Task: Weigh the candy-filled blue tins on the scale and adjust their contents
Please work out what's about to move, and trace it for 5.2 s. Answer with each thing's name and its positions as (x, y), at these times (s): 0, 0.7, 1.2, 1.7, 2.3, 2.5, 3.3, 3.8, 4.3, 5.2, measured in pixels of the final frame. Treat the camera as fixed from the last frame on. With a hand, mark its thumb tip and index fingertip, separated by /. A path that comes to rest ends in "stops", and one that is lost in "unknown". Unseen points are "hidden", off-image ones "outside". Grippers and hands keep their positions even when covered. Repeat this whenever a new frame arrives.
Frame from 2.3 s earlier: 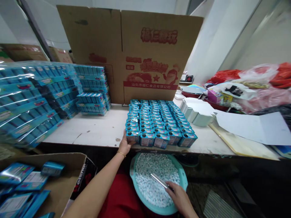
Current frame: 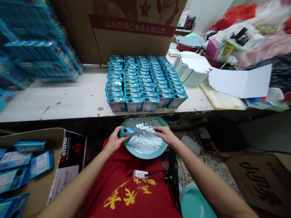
blue candy tin: (128, 131) (132, 132) (123, 130) (132, 132) (134, 131) (132, 130) (130, 131) (133, 131) (122, 131) (134, 132)
narrow metal scoop: (148, 128) (146, 129) (145, 134) (143, 131) (144, 131) (152, 132) (144, 130) (142, 130) (143, 137) (141, 132)
left hand: (127, 137)/(124, 129) (133, 136)/(132, 129) (124, 135)/(120, 128) (133, 136)/(133, 128) (134, 135)/(134, 128) (131, 134)/(129, 127) (130, 135)/(129, 128) (132, 136)/(132, 128) (123, 134)/(119, 128) (132, 137)/(132, 130)
right hand: (153, 134)/(150, 130) (157, 132)/(154, 130) (146, 138)/(144, 134) (151, 133)/(149, 132) (153, 133)/(152, 133) (159, 135)/(157, 133) (152, 134)/(148, 130) (149, 132)/(149, 132) (147, 139)/(144, 137) (148, 133)/(148, 134)

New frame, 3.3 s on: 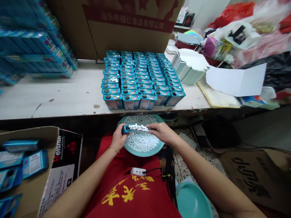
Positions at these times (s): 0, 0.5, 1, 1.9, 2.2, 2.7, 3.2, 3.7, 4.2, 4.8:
blue candy tin: (127, 129) (130, 130) (119, 129) (131, 130) (126, 130) (119, 128) (130, 131) (129, 131) (113, 132) (107, 179)
teal basin of white candies: (142, 135) (142, 135) (142, 135) (142, 135) (142, 135) (142, 135) (142, 135) (142, 135) (142, 135) (140, 168)
narrow metal scoop: (142, 128) (139, 128) (141, 135) (139, 130) (151, 133) (140, 131) (139, 130) (140, 129) (144, 134) (144, 134)
left hand: (127, 133)/(126, 126) (129, 134)/(129, 126) (120, 133)/(116, 127) (130, 135)/(130, 128) (124, 135)/(123, 128) (120, 132)/(116, 126) (128, 136)/(129, 128) (129, 135)/(128, 128) (116, 138)/(109, 131) (102, 175)/(104, 166)
right hand: (150, 132)/(146, 128) (147, 130)/(146, 130) (144, 137)/(141, 135) (146, 131)/(145, 132) (156, 135)/(153, 133) (147, 136)/(144, 132) (145, 133)/(144, 132) (149, 133)/(147, 131) (163, 140)/(164, 138) (158, 174)/(159, 171)

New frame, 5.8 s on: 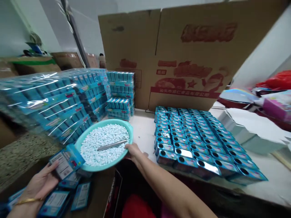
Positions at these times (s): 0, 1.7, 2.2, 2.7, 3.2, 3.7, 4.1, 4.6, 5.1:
blue candy tin: (67, 162) hidden hidden hidden hidden hidden hidden (147, 136) (147, 136)
teal basin of white candies: (104, 145) hidden hidden hidden hidden hidden hidden (101, 128) (101, 128)
pale green digital scale: hidden hidden hidden outside outside (290, 131) outside outside (259, 127)
right hand: (124, 146)/(124, 143) outside outside outside (277, 131)/outside (274, 132)/(283, 128) (283, 131)/(289, 119) outside (255, 126)/(232, 109)

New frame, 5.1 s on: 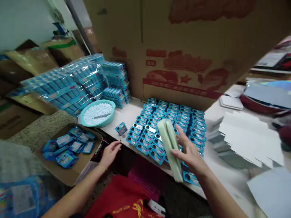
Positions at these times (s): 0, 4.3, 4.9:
blue candy tin: (121, 128) (132, 185) (89, 148)
pale green digital scale: (170, 148) (122, 123) (122, 123)
left hand: (121, 147)/(122, 143) (127, 187)/(128, 176) (88, 154)/(93, 147)

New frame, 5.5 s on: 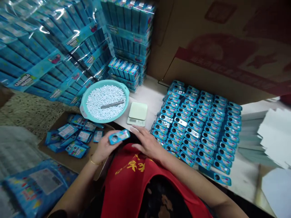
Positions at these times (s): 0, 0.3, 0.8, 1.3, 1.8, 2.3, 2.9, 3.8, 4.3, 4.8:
blue candy tin: (119, 137) (119, 138) (104, 134) (106, 131) (106, 132) (106, 132) (124, 132) (139, 108) stops
handful of white candies: hidden hidden hidden hidden hidden hidden hidden (101, 110) (102, 112) (111, 124)
left hand: (121, 141)/(119, 133) (118, 141)/(119, 134) (103, 137)/(103, 131) (105, 134)/(105, 128) (105, 135)/(105, 129) (106, 135)/(105, 129) (111, 129)/(112, 120) (102, 104)/(102, 104) (100, 108)/(101, 106) (112, 123)/(113, 122)
right hand: (133, 146)/(129, 130) (134, 132)/(133, 122) (140, 129)/(138, 122) (140, 127)/(139, 124) (141, 132)/(140, 126) (140, 128)/(138, 124) (128, 135)/(126, 126) (140, 110)/(140, 104) (128, 115)/(129, 108) (110, 129)/(109, 128)

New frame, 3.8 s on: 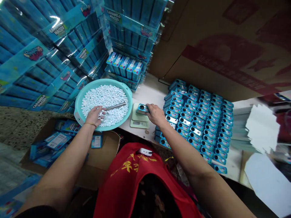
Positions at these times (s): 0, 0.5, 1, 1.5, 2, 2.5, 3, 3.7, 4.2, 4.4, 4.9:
blue candy tin: (143, 109) (142, 111) (143, 110) (143, 110) (143, 110) (143, 110) (141, 113) (144, 114) (145, 113) (149, 112) (144, 112)
handful of white candies: (101, 114) (104, 118) (116, 130) (120, 136) (123, 133) (127, 125) (130, 117) (134, 120) (135, 118) (137, 116) (116, 120)
left hand: (102, 107)/(101, 107) (101, 112)/(103, 111) (116, 129)/(118, 128) (122, 131)/(124, 129) (124, 129)/(125, 130) (113, 111)/(113, 109) (130, 110)/(135, 110) (135, 112)/(138, 111) (137, 111)/(140, 111) (138, 110)/(139, 110) (116, 115)/(117, 113)
right hand: (147, 112)/(146, 106) (137, 120)/(137, 111) (118, 138)/(116, 136) (123, 140)/(121, 139) (123, 142)/(120, 140) (146, 115)/(146, 108) (139, 125)/(130, 120) (142, 128)/(131, 124) (144, 127)/(134, 123) (149, 122)/(139, 117) (147, 114)/(149, 110)

